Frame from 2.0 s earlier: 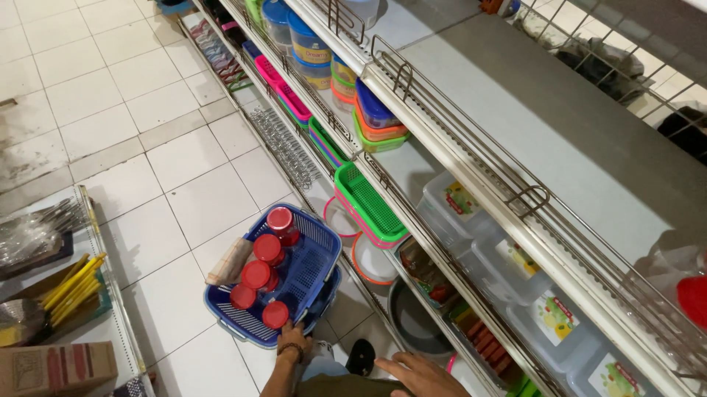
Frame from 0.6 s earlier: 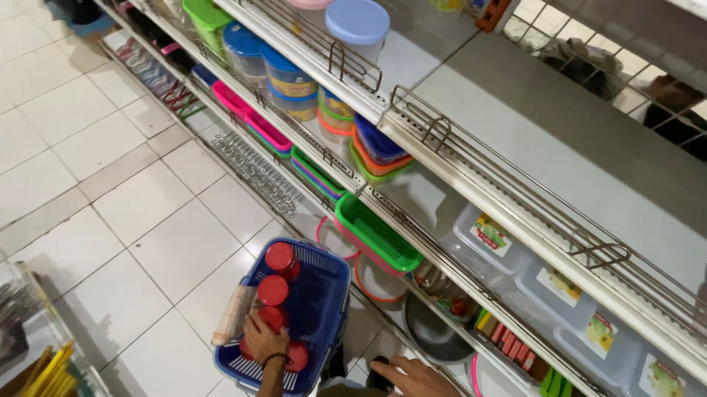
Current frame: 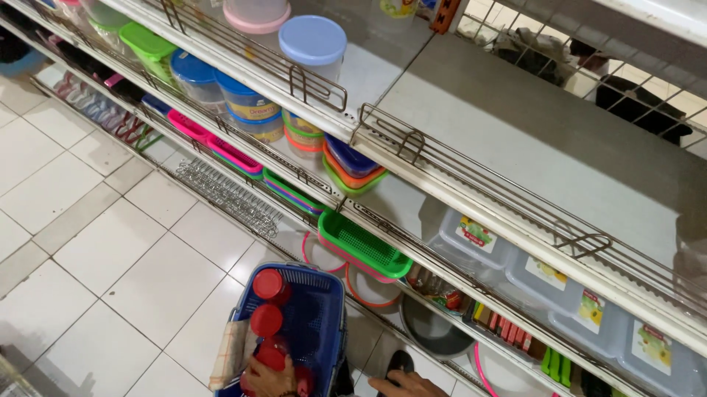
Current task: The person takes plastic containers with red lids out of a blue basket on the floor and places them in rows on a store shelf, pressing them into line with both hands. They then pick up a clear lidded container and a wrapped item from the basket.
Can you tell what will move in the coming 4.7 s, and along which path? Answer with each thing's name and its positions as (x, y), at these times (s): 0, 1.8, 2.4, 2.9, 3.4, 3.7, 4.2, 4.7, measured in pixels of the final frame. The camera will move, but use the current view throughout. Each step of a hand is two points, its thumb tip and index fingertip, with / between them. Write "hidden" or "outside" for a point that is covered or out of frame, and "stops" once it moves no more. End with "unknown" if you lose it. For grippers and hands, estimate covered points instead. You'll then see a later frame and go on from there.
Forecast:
clear jar with red lid: (271, 358) outside outside outside (703, 274) outside outside outside
left hand: (290, 356)/(250, 352) outside outside outside outside outside/(698, 241) outside (517, 358)/(516, 350)

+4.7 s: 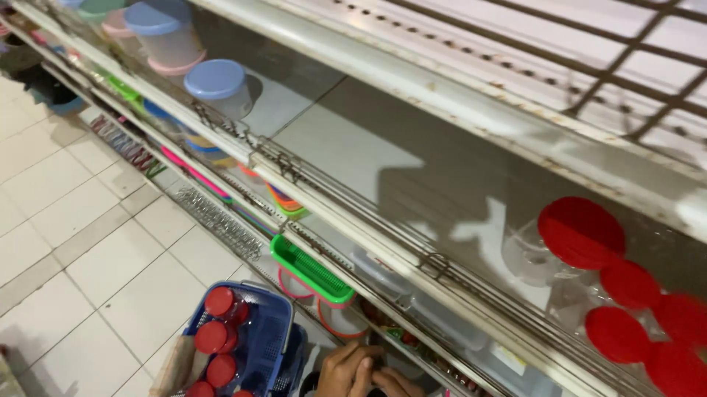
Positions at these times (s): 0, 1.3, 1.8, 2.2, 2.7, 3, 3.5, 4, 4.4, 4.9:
clear jar with red lid: (214, 337) (204, 338) (219, 343) (236, 348) (271, 358) (329, 379) (419, 388) (484, 251) (508, 251) (541, 274)
left hand: (371, 359)/(378, 353) (235, 340)/(203, 312) unknown

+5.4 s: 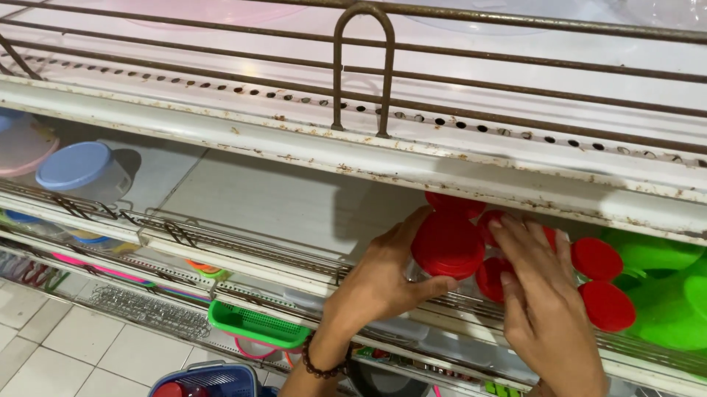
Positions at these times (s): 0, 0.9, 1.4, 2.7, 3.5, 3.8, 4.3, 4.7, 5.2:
clear jar with red lid: hidden hidden outside outside outside outside outside (311, 384) (324, 318)
left hand: (459, 290)/(428, 205) (344, 352)/(338, 327) outside outside outside outside outside outside/(271, 386) (318, 325)/(290, 290)
right hand: (508, 281)/(497, 226) (405, 376)/(389, 358) outside outside outside outside outside outside/(358, 358) (398, 352)/(423, 295)

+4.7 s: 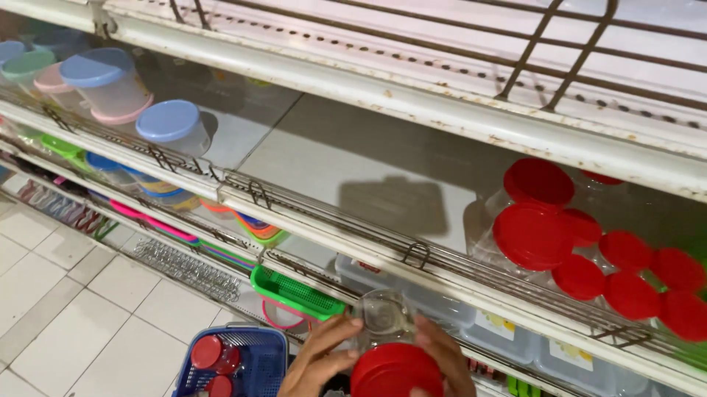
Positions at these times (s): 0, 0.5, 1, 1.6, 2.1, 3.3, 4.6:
clear jar with red lid: (392, 353) (436, 296) (447, 201) (461, 211) (469, 208) hidden hidden
left hand: (348, 379)/(350, 351) (410, 300)/(402, 264) (457, 233)/(431, 173) (461, 231)/(446, 203) (458, 220)/(441, 201) (349, 376)/(351, 357) (217, 341)/(190, 340)
right hand: (411, 384)/(418, 339) (471, 335)/(495, 287) (505, 274)/(539, 249) (488, 276)/(502, 254) (493, 281)/(504, 257) (374, 384)/(361, 356) outside/(277, 395)

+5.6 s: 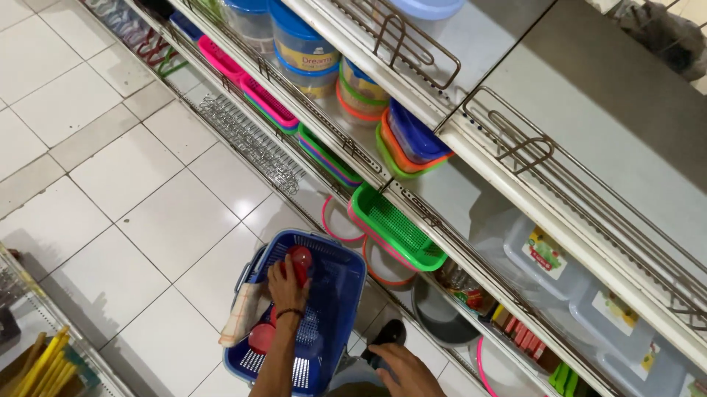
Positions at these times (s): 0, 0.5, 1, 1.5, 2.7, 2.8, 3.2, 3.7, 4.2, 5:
clear jar with red lid: (292, 271) (395, 320) (550, 393) outside outside outside stops
blue plastic basket: (298, 313) (298, 313) (298, 313) (298, 313) (298, 313) (298, 313) (298, 313) (308, 329) (296, 311) (304, 295)
left hand: (309, 280)/(287, 255) (397, 325)/(372, 286) outside/(520, 330) outside outside outside (568, 375)/(545, 328) (365, 369)/(334, 353) (328, 336)/(321, 337) (286, 319)/(272, 310)
right hand: (380, 373)/(372, 346) (412, 361)/(415, 311) outside/(558, 352) outside outside outside outside (472, 391)/(458, 373) (425, 367)/(410, 339) (399, 381)/(389, 362)

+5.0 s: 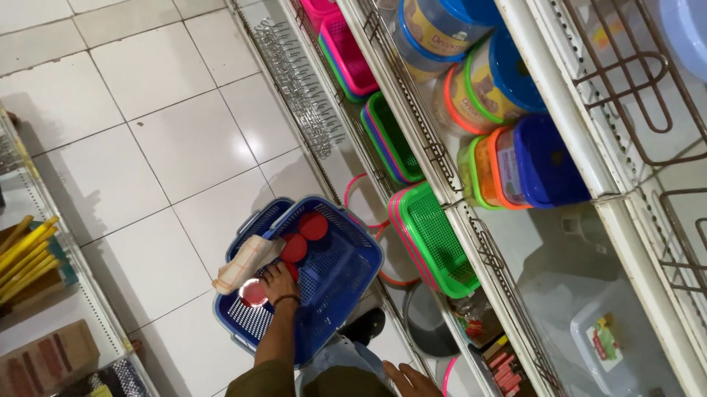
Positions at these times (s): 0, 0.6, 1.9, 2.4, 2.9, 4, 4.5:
clear jar with red lid: (283, 275) (316, 284) outside outside outside outside outside
left hand: (289, 278)/(278, 265) (330, 297)/(308, 277) outside outside outside outside outside
right hand: (394, 389)/(388, 365) (378, 382)/(376, 341) outside outside outside outside outside

